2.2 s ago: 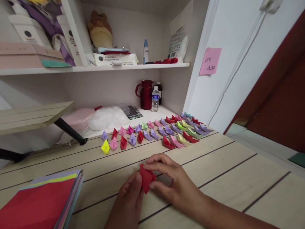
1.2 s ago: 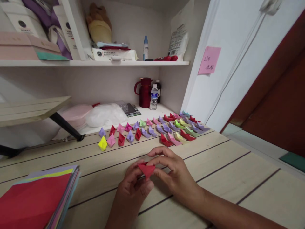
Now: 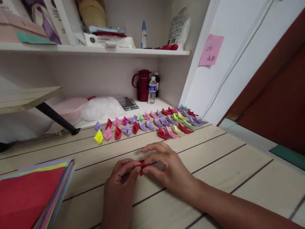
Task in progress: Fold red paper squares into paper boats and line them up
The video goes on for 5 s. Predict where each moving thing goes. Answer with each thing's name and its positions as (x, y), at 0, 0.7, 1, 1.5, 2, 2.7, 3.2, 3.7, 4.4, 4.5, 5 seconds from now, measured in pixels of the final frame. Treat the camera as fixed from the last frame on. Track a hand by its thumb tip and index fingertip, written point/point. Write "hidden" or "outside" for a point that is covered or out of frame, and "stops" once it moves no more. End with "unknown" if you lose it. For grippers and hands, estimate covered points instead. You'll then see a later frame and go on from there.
red paper boat: (142, 167) (144, 164) (144, 168) (144, 169) (144, 169) (144, 170) (150, 161) (146, 170) (141, 165) stops
left hand: (140, 166)/(140, 166) (143, 170)/(144, 165) (142, 170)/(145, 168) (141, 167)/(141, 166) (139, 165)/(138, 165) (139, 164)/(132, 160) (143, 166)/(135, 157) (146, 169)/(143, 170) (139, 164)/(137, 164) stops
right hand: (144, 167)/(144, 167) (149, 164)/(148, 169) (148, 167)/(148, 172) (147, 166)/(149, 173) (147, 167)/(148, 175) (148, 167)/(149, 173) (150, 160)/(153, 162) (146, 168)/(150, 170) (143, 168)/(146, 169) (140, 178)/(147, 170) (142, 169)/(154, 167)

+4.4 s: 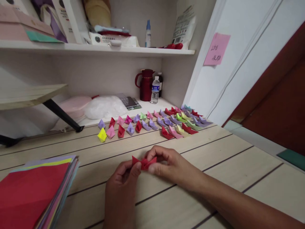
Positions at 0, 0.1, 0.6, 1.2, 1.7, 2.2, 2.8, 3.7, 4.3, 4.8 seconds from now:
red paper boat: (144, 163) (144, 164) (143, 164) (145, 167) (149, 162) (151, 171) (146, 169) (141, 168) stops
left hand: (143, 162)/(140, 162) (141, 162)/(139, 162) (141, 161)/(139, 162) (144, 163)/(141, 165) (144, 162)/(133, 148) (150, 168)/(148, 168) (145, 166)/(143, 170) (142, 162)/(140, 165) unknown
right hand: (147, 166)/(150, 167) (144, 176)/(151, 168) (146, 167)/(158, 165) (144, 168)/(150, 171) (152, 162)/(153, 169) (148, 164)/(148, 176) (145, 164)/(151, 175) (145, 169)/(149, 175) (146, 176)/(151, 172) (144, 172)/(151, 176)

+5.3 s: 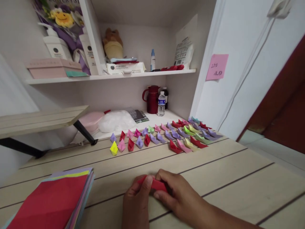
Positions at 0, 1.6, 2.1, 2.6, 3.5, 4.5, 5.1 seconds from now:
red paper boat: (153, 184) (149, 181) (147, 180) (149, 181) (148, 180) (167, 200) (149, 174)
right hand: (155, 192)/(159, 193) (154, 186)/(163, 197) (154, 187)/(163, 197) (153, 183)/(161, 201) (152, 186)/(160, 201) (158, 179)/(164, 184) (158, 178)/(156, 170)

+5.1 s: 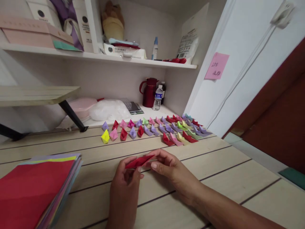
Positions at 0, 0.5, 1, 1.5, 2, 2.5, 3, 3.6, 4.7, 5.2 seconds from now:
red paper boat: (141, 162) (145, 164) (141, 165) (143, 162) (145, 169) (148, 174) (149, 169) (148, 171) (153, 177) (155, 179)
left hand: (142, 165)/(136, 159) (144, 168)/(141, 162) (143, 168)/(138, 161) (147, 169)/(145, 166) (129, 174)/(131, 155) (133, 184)/(147, 174) (140, 174)/(146, 173) (142, 177)/(147, 182) (146, 180)/(150, 184) (149, 182)/(153, 187)
right hand: (150, 165)/(148, 158) (149, 168)/(149, 152) (155, 167)/(152, 166) (150, 171)/(151, 171) (158, 165)/(153, 167) (157, 167)/(151, 169) (159, 167)/(154, 169) (156, 172)/(153, 169) (154, 174)/(152, 176) (156, 175)/(155, 179)

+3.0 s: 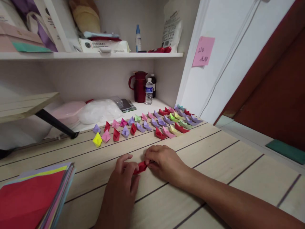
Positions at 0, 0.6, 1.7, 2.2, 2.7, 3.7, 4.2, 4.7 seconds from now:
red paper boat: (142, 167) (142, 169) (147, 174) (148, 176) (144, 169) (148, 174) (146, 173) (145, 175)
left hand: (133, 173)/(139, 172) (136, 175)/(141, 180) (140, 178)/(144, 181) (143, 179)/(147, 183) (138, 180)/(143, 165) (139, 180)/(144, 173) (136, 178)/(141, 168) (136, 179)/(142, 170)
right hand: (152, 164)/(147, 166) (149, 168)/(146, 166) (147, 171)/(145, 173) (149, 172)/(148, 176) (149, 166)/(148, 171) (159, 177)/(153, 163) (163, 177)/(152, 176) (156, 191)/(154, 186)

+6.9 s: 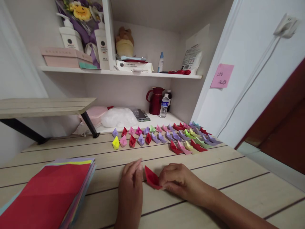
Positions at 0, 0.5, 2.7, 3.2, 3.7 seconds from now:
red paper boat: (152, 179) (166, 153) (170, 148) stops
left hand: (140, 166)/(142, 160) (143, 166)/(144, 166) unknown
right hand: (161, 185)/(161, 192) (170, 159)/(168, 161) (174, 156)/(173, 155) (175, 157)/(172, 156) (172, 159)/(173, 152)

